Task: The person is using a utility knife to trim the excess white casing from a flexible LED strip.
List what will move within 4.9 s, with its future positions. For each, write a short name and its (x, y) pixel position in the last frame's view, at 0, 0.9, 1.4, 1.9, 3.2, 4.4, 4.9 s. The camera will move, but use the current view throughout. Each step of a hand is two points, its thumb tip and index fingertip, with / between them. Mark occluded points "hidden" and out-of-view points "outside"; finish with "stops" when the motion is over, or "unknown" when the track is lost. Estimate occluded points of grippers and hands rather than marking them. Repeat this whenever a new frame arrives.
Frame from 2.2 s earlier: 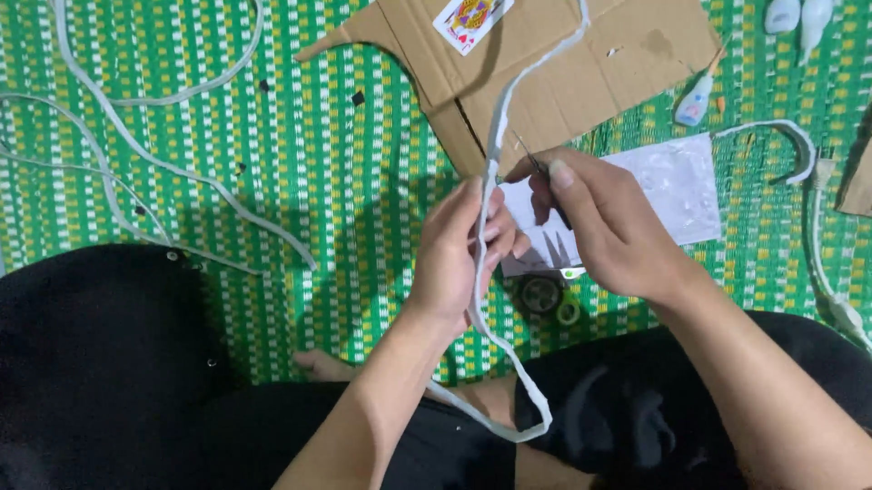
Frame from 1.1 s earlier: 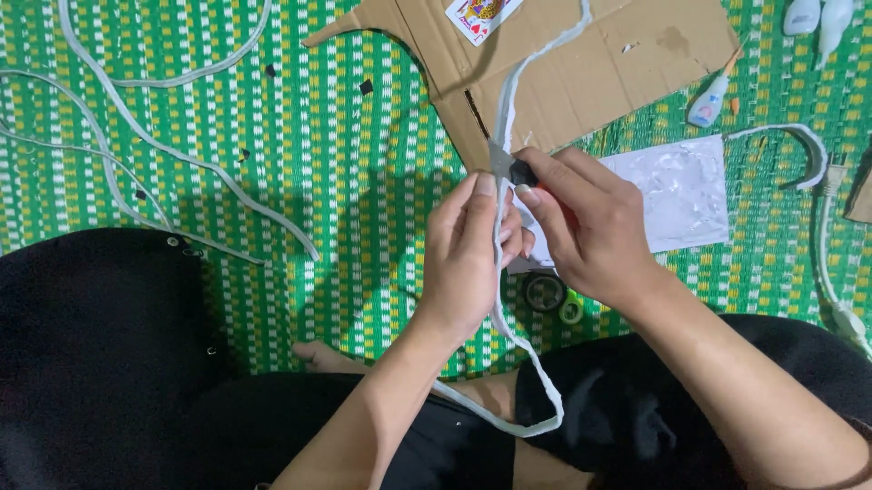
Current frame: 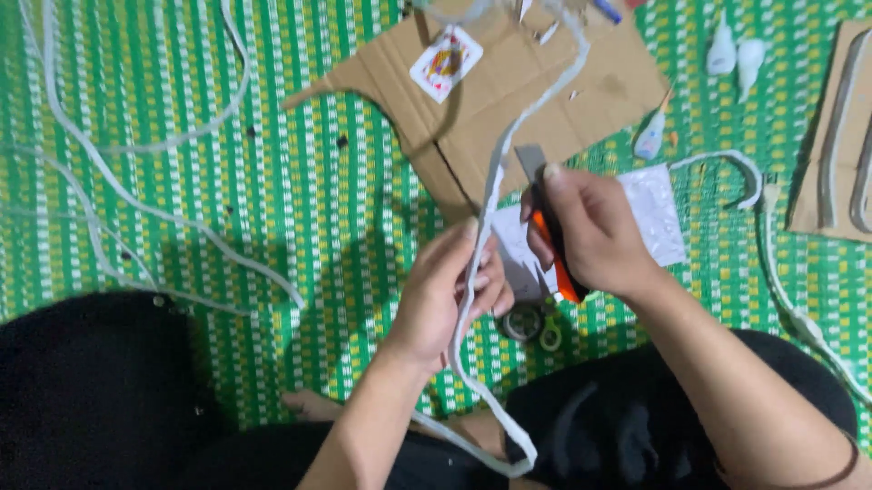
white flexible LED strip: (478, 252) (523, 236) (457, 274) (434, 272) (442, 267) (436, 266) (443, 264)
orange and black utility knife: (553, 231) (563, 241) (507, 263) (489, 284) (505, 278) (493, 282) (492, 308)
left hand: (468, 224)/(482, 259) (479, 219)/(504, 273) (468, 203)/(479, 224) (452, 195)/(468, 235) (456, 192)/(473, 233) (457, 191)/(459, 223) (464, 189)/(470, 222)
right hand: (557, 170)/(531, 229) (528, 185)/(542, 220) (467, 236)/(490, 286) (477, 235)/(486, 308) (475, 243)/(509, 297) (469, 249)/(506, 293) (461, 289)/(502, 321)

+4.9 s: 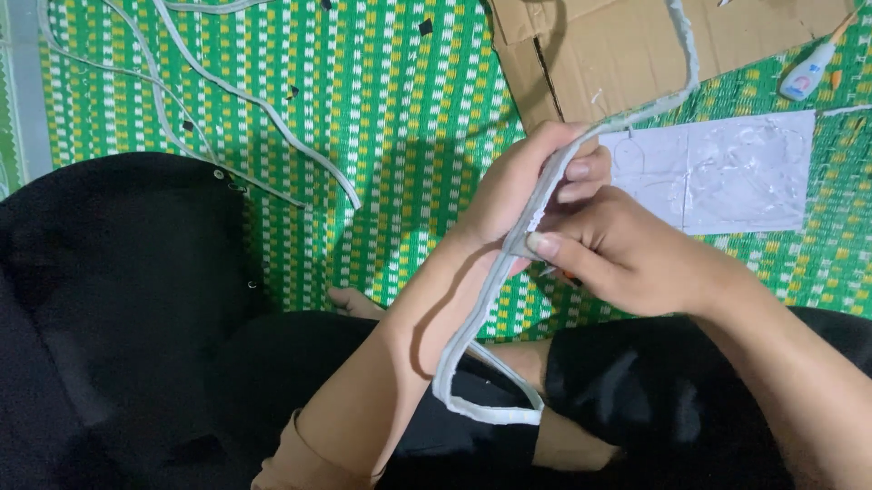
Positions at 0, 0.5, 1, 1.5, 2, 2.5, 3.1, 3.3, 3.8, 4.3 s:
white flexible LED strip: (529, 215) (526, 215) (526, 215) (521, 214) (518, 215) stops
orange and black utility knife: (572, 272) (579, 241) (572, 247) (577, 249) (561, 251) (566, 238) (560, 238) (560, 240) (561, 250) (564, 232)
left hand: (572, 127)/(572, 169) (564, 121)/(555, 164) (568, 133)/(560, 173) (560, 126)/(549, 168) (561, 128)/(551, 163) (557, 126)/(551, 165) (564, 120)/(541, 155) (564, 119)/(543, 154) (575, 120)/(543, 159) (570, 109)/(544, 152)
right hand: (541, 245)/(579, 287) (566, 198)/(591, 264) (554, 208)/(593, 262) (564, 205)/(582, 271) (540, 221)/(557, 259) (555, 194)/(570, 255) (547, 185)/(569, 260) (547, 185)/(568, 264) (542, 204)/(577, 279) (550, 181)/(576, 260)

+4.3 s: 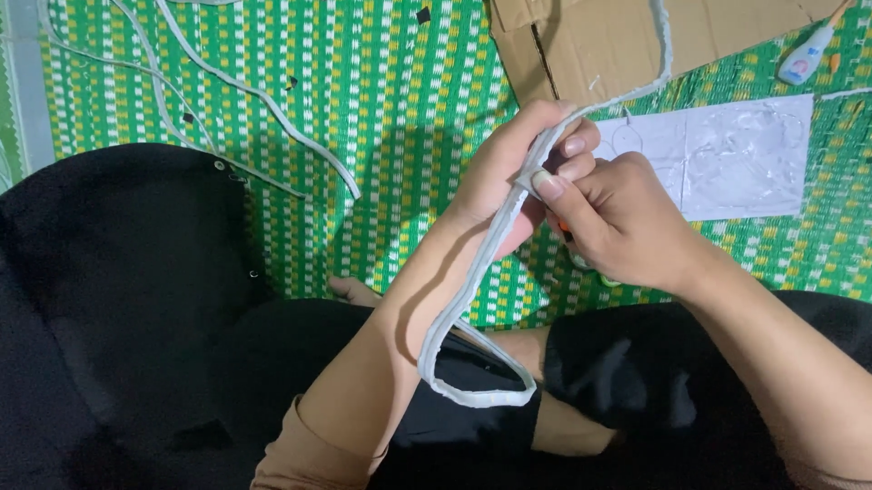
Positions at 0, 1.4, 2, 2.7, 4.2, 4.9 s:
white flexible LED strip: (512, 207) (515, 215) (529, 217) (545, 212) (521, 244) (514, 255)
orange and black utility knife: (563, 223) (592, 239) (581, 263) (607, 220) (546, 237) (536, 246)
left hand: (568, 98)/(542, 142) (561, 123)/(567, 139) (576, 135)/(591, 155) (523, 73)/(561, 108) (505, 69)/(529, 118) (475, 80)/(517, 116)
right hand: (548, 172)/(575, 252) (547, 201)/(586, 264) (530, 241)/(586, 283) (538, 204)/(565, 235) (540, 199)/(553, 225) (528, 222)/(556, 255)

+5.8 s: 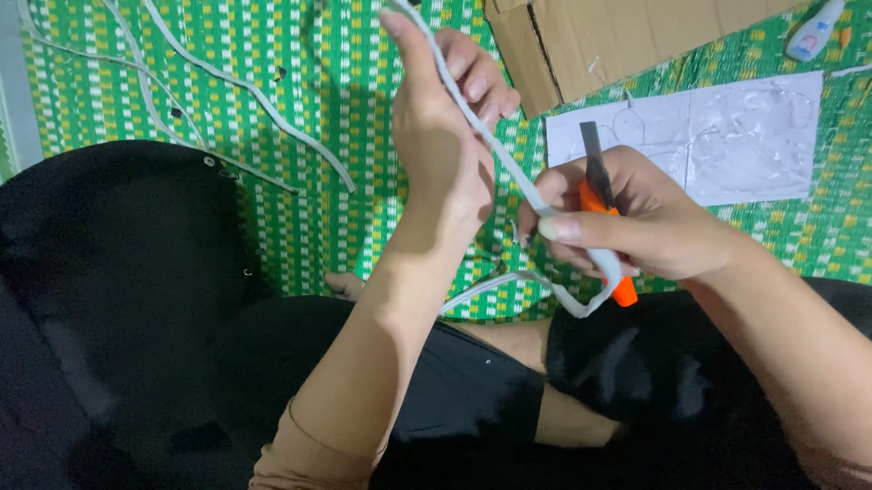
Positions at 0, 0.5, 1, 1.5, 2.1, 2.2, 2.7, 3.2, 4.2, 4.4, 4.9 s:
white flexible LED strip: (538, 204) (534, 144) (549, 150) (537, 149) (488, 144) (496, 122) (583, 75) (540, 160) (482, 307) (336, 331) outside
orange and black utility knife: (604, 211) (625, 194) (620, 194) (599, 184) (582, 217) (605, 210) (664, 233) (676, 350) (588, 406) (605, 296) outside
left hand: (380, 32)/(457, 81) (537, 52)/(517, 130) (546, 84)/(556, 150) (487, 48)/(549, 111) outside/(428, 43) outside/(431, 19) outside outside (289, 156)/(445, 203) (146, 243)/(285, 283) unknown
right hand: (548, 233)/(529, 237) (548, 205)/(552, 190) (560, 218)/(562, 216) (550, 183)/(556, 201) (515, 224)/(534, 230) (528, 211)/(537, 221) (579, 154)/(590, 204) (564, 300)/(577, 306) (518, 362)/(524, 368) (581, 250)/(545, 214) (551, 477)/(551, 444)

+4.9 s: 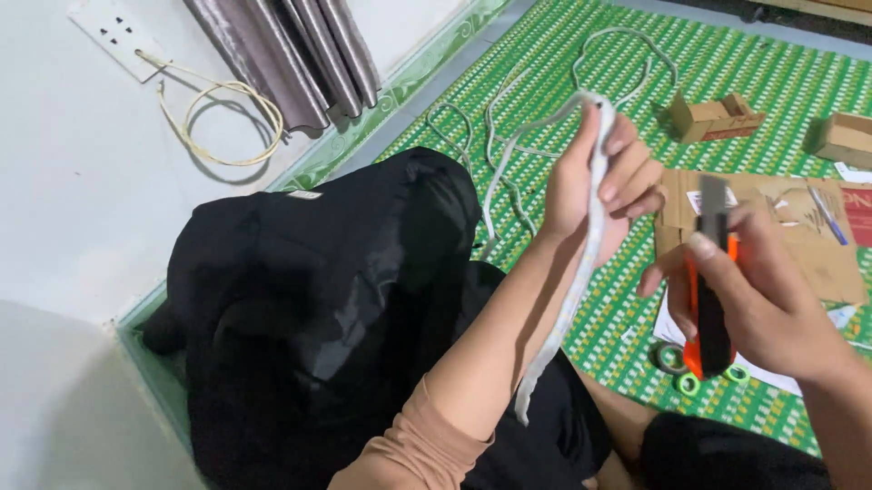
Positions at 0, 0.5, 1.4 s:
white flexible LED strip: (598, 163) (711, 192) (691, 244)
orange and black utility knife: (713, 283) (731, 314) (661, 314)
left hand: (581, 102)/(613, 155) (731, 120)/(728, 183) (710, 199)/(709, 238)
right hand: (701, 243)/(702, 236) (707, 279)/(707, 321) (659, 307)/(645, 330)

